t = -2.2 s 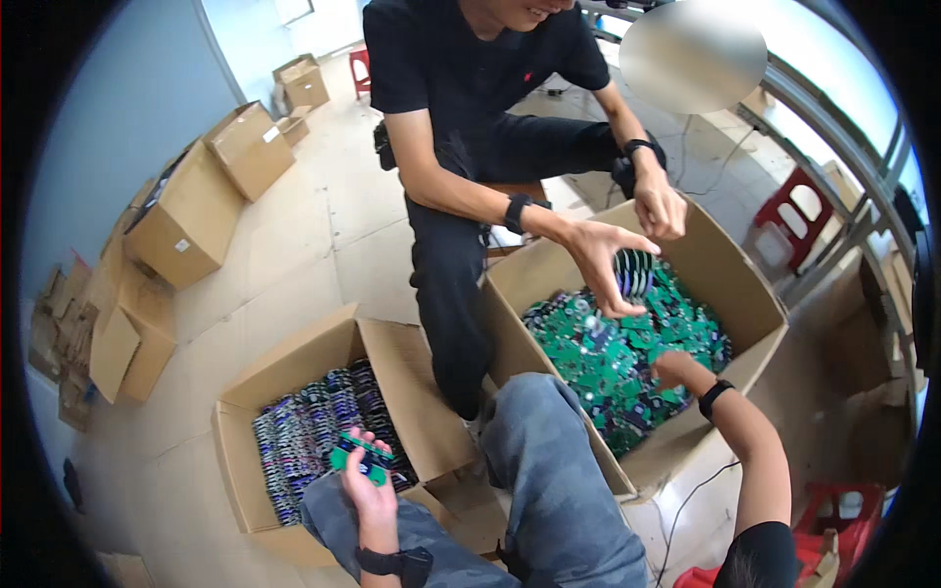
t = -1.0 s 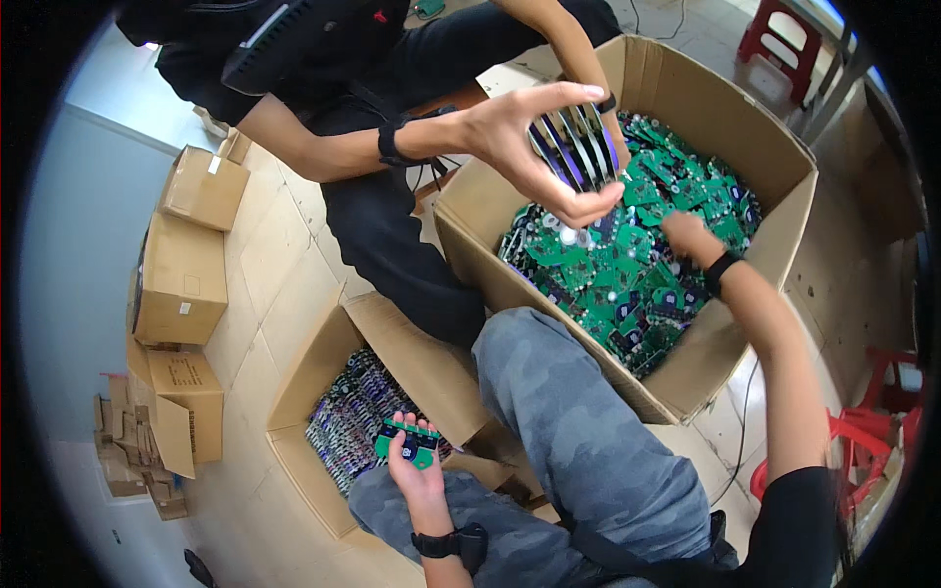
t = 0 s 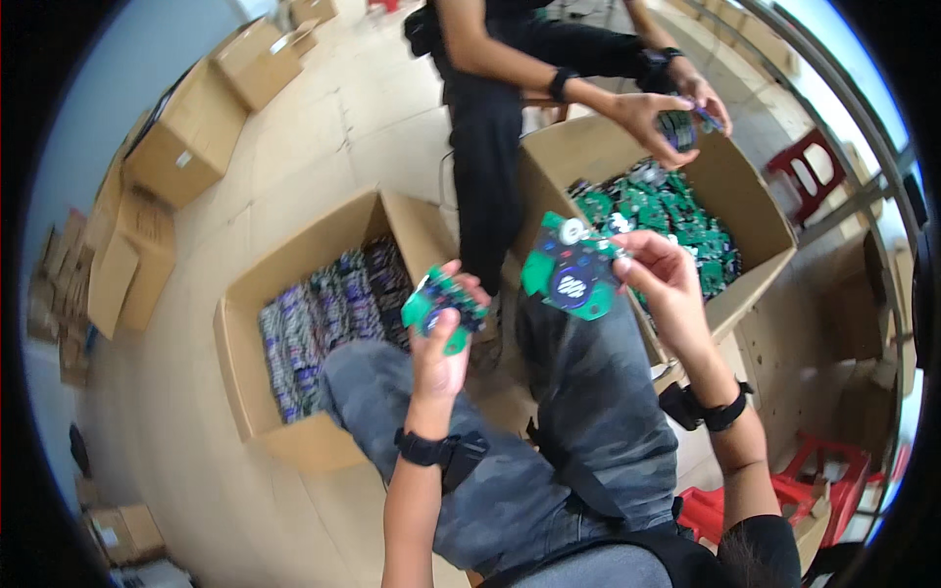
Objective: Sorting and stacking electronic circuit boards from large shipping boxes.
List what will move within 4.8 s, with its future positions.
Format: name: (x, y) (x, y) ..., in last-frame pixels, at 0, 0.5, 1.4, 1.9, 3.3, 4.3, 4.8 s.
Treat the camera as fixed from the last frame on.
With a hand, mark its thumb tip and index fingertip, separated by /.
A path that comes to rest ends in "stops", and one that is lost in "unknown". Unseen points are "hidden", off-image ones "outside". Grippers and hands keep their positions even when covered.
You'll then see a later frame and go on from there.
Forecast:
stack of green circuit boards: (443, 309) (466, 321) (462, 311) (450, 315) (452, 321) (440, 335) (447, 319)
green circuit board with round display: (570, 269) (475, 300) (461, 294) (450, 301) (458, 309) (451, 312) (475, 276)
left hand: (450, 314)/(452, 267) (495, 305)/(488, 283) (464, 289)/(461, 268) (460, 306)/(450, 284) (438, 314)/(447, 282) (416, 316)/(435, 295) (399, 302)/(443, 284)
right hand: (617, 260)/(608, 244) (516, 276)/(524, 267) (557, 246)/(551, 246) (477, 342)/(477, 276) (476, 343)/(474, 295) (481, 324)/(476, 308) (506, 276)/(507, 271)

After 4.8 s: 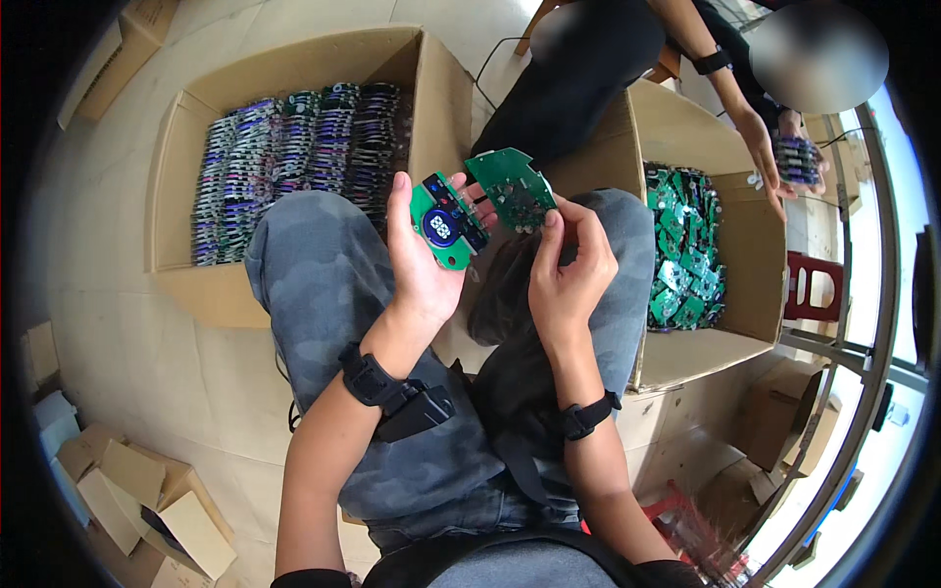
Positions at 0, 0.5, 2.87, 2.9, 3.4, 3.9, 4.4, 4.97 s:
stack of green circuit boards: (445, 222) (448, 224) (485, 234) (484, 236) (459, 206) (460, 204) (453, 221) (422, 212)
green circuit board with round display: (512, 188) (479, 195) (491, 226) (490, 227) hidden hidden hidden hidden
left hand: (395, 171)/(461, 173) (407, 176)/(465, 175) (501, 229)/(493, 184) (503, 229)/(492, 186) (465, 193)/(471, 175) (469, 185)/(474, 180) (466, 218)/(467, 185) (449, 209)/(427, 170)
right hand: (551, 211)/(554, 205) (500, 235)/(511, 221) (491, 255)/(504, 213) (491, 255)/(503, 214) (697, 412)/(683, 284) unknown

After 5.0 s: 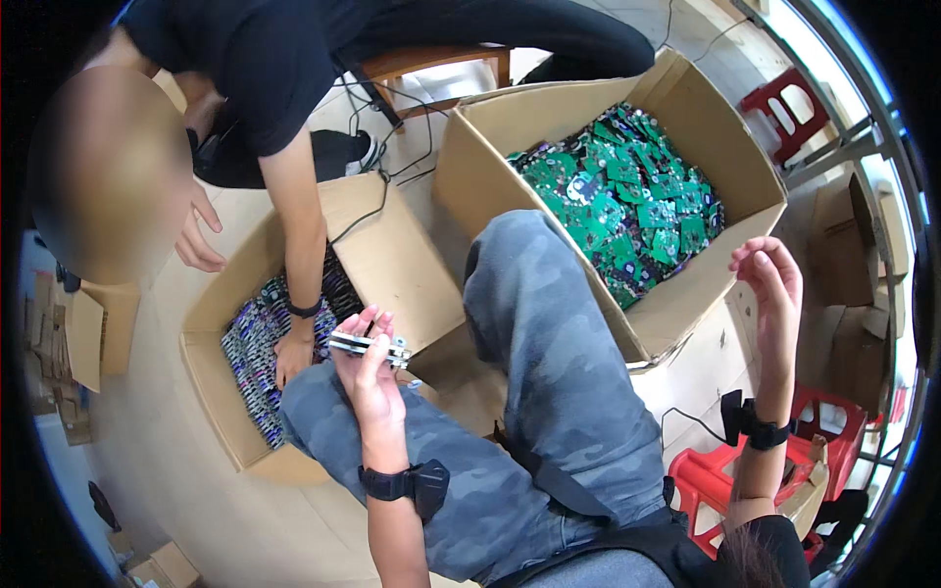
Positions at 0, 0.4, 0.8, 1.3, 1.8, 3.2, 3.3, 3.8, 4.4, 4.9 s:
stack of green circuit boards: (368, 348) (373, 346) (388, 340) (385, 340) (377, 335) (381, 327) (376, 329) (384, 331) (412, 319) (394, 322)
left hand: (381, 337)/(354, 316) (383, 337)/(361, 319) (398, 328)/(381, 310) (394, 326)/(379, 314) (393, 320)/(376, 316) (391, 309)/(375, 307) (384, 307)/(375, 308) (391, 306)/(384, 306) (424, 300)/(410, 303) (403, 301)/(399, 305)
right hand: (759, 255)/(747, 248) (713, 268)/(711, 263) (672, 282)/(672, 270) (539, 406)/(562, 388) outside (585, 305)/(579, 284) (586, 315)/(576, 290) (593, 316)/(585, 296) (435, 516)/(427, 513) unknown

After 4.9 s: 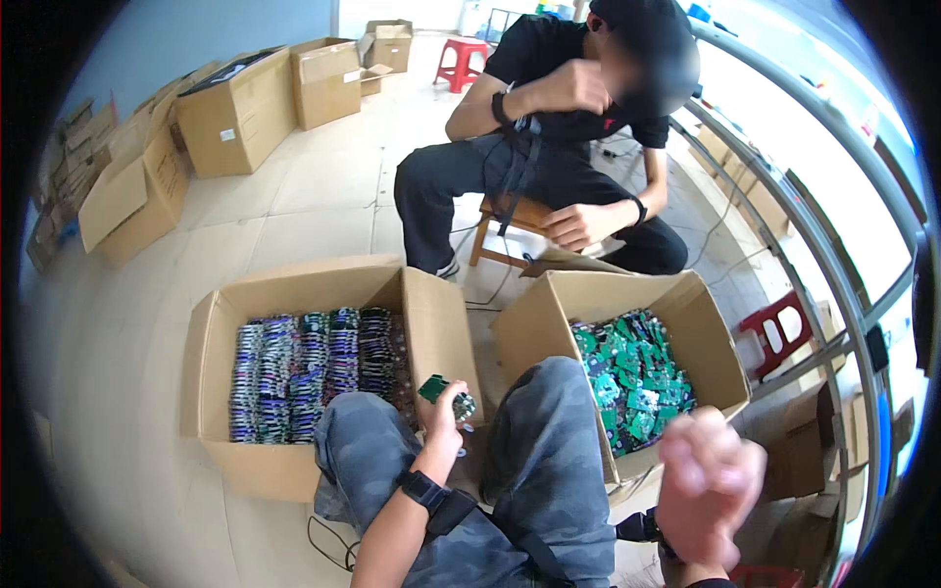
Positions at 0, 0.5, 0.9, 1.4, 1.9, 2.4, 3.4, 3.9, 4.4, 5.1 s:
stack of green circuit boards: (445, 395) (446, 396) (442, 400) (428, 408) (431, 406) (436, 405) (428, 413) (409, 435) (424, 434) (413, 401)
left hand: (462, 383)/(455, 385) (457, 385)/(452, 385) (455, 386)/(449, 386) (440, 393)/(433, 394) (440, 391)/(432, 391) (450, 393)/(438, 393) (428, 395)/(430, 397) (407, 436)/(407, 416) (425, 447)/(417, 421) (421, 415)/(418, 394)

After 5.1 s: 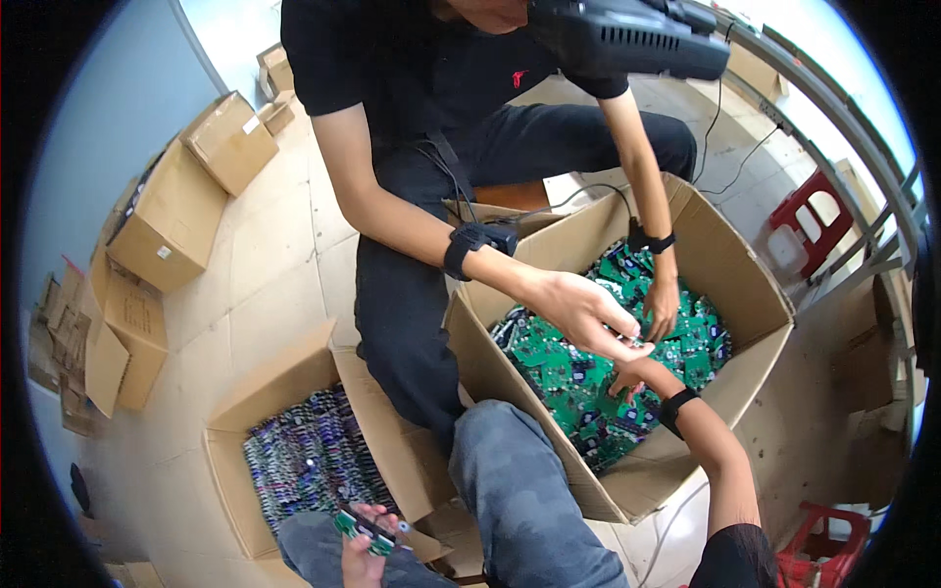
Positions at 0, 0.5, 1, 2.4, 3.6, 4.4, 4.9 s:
stack of green circuit boards: (366, 528) (364, 526) (361, 545) outside (439, 570) (446, 582) outside
green circuit board with round display: hidden (656, 404) (618, 451) outside (443, 567) (451, 578) (450, 584)
green circuit board with round display: hidden hidden hidden hidden hidden (571, 537) (508, 564)
left hand: (373, 543)/(373, 513) (366, 529)/(366, 506) (356, 551)/(358, 513) outside/(437, 556) outside/(448, 524) outside/(449, 532) outside/(443, 535)
right hand: (613, 397)/(623, 385) (667, 383)/(666, 382) (653, 460)/(623, 451) (686, 458)/(687, 425) (630, 402)/(623, 386) (616, 551)/(600, 513) (539, 575)/(540, 567)

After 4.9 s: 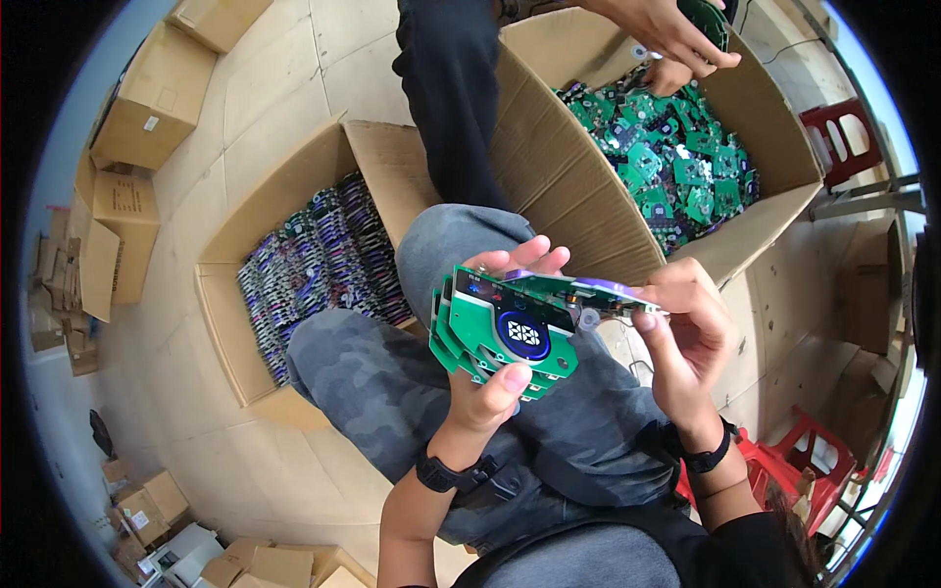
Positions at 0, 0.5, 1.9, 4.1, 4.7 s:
stack of green circuit boards: (503, 334) (501, 329) (480, 328) (487, 335) (487, 311)
green circuit board with round display: (588, 294) (545, 282) (512, 311) (495, 330) (493, 306)
left hand: (528, 365)/(500, 243) (523, 350)/(500, 223) (516, 343)/(493, 229) (471, 374)/(503, 248) (460, 355)/(482, 240)
right hand: (631, 312)/(634, 296) (604, 309)/(604, 289) (571, 373)/(568, 336) (785, 215)/(754, 197) (650, 232)/(648, 228)

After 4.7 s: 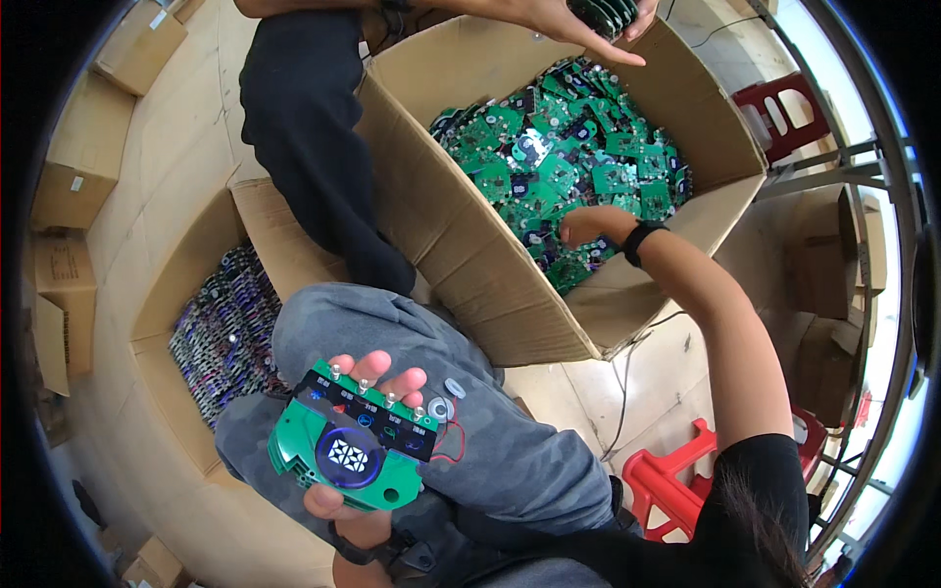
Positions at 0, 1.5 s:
left hand: (325, 503)/(344, 350) (350, 491)/(351, 356)
right hand: (575, 248)/(573, 243) (616, 317)/(596, 320)

